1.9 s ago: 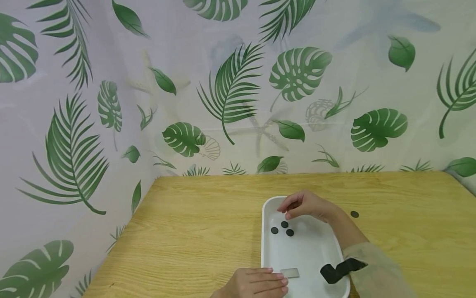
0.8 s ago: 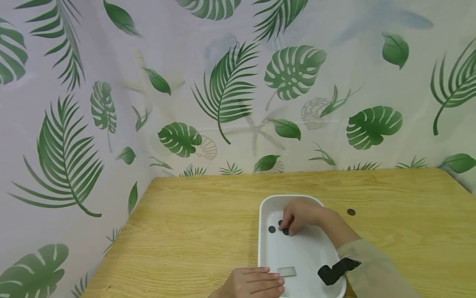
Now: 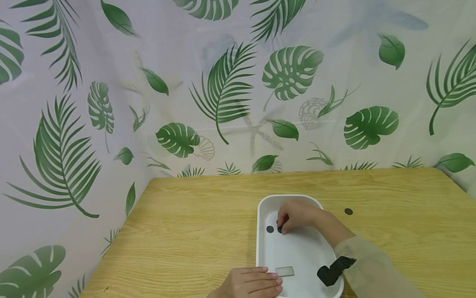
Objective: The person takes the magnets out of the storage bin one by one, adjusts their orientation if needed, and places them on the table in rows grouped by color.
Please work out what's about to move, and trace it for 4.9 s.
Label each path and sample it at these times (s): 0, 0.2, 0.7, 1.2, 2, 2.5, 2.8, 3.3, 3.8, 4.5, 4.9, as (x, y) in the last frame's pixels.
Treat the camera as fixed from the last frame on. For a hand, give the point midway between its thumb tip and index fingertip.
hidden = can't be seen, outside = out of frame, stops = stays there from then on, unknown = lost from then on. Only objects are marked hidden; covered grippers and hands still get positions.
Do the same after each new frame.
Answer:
round black magnet: (280, 230) (280, 230) (277, 224) (275, 216) (278, 204) (274, 198) (276, 194) (291, 185) (311, 185) (348, 187) (368, 188)
right hand: (285, 223) (285, 223) (282, 218) (280, 212) (281, 203) (280, 197) (281, 194) (292, 186) (312, 185) (346, 187) (361, 189)

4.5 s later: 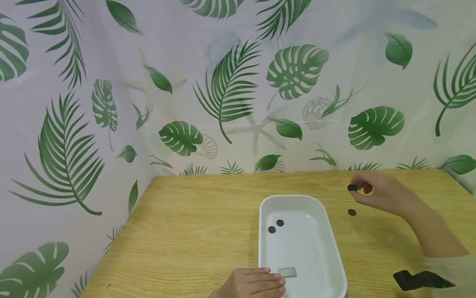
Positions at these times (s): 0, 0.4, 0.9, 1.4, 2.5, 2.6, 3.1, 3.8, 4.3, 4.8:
round black magnet: (353, 188) (372, 189) (376, 198) (376, 206) (372, 211) stops
right hand: (350, 188) (365, 190) (372, 198) (371, 204) (367, 208) (367, 208) (368, 206) (365, 201) (357, 195) (350, 189)

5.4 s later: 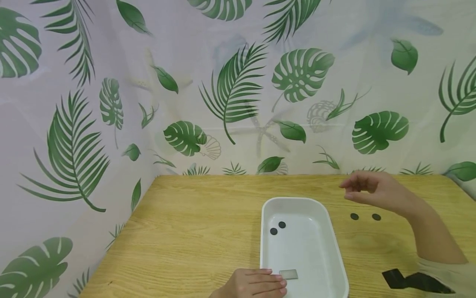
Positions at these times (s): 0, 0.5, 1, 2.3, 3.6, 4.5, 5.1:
right hand: (342, 188) (323, 185) (309, 187) (279, 196) (274, 218) (279, 227) (282, 229)

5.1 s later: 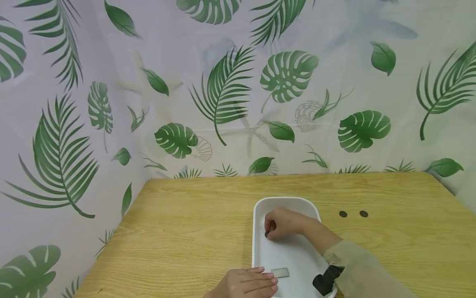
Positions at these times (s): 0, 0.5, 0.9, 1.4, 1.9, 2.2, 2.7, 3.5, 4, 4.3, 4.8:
round black magnet: (266, 234) (266, 230) (266, 222) (267, 214) (270, 207) (271, 200) (276, 189) (296, 176) (311, 182) (320, 184) (335, 193)
right hand: (274, 227) (274, 223) (273, 216) (272, 211) (276, 204) (277, 198) (281, 189) (299, 178) (314, 183) (321, 185) (334, 193)

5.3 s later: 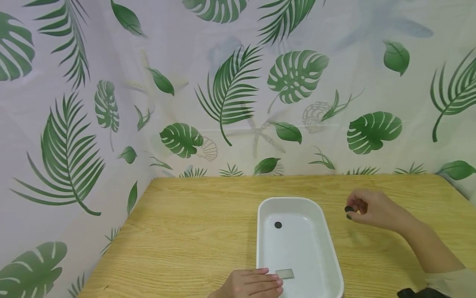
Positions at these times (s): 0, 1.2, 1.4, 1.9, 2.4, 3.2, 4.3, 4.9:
round black magnet: (349, 209) (359, 230) stops
right hand: (347, 207) (356, 225) (354, 226) (352, 227) (352, 227) (353, 216) (354, 196) (339, 186)

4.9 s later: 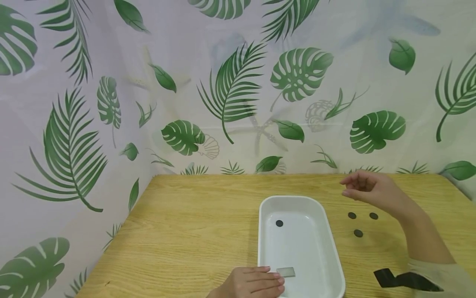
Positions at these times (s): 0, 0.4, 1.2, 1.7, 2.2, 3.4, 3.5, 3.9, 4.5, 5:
right hand: (342, 185) (333, 178) (313, 176) (298, 179) (287, 187) (276, 201) (277, 202) (279, 209) (282, 216) (281, 218)

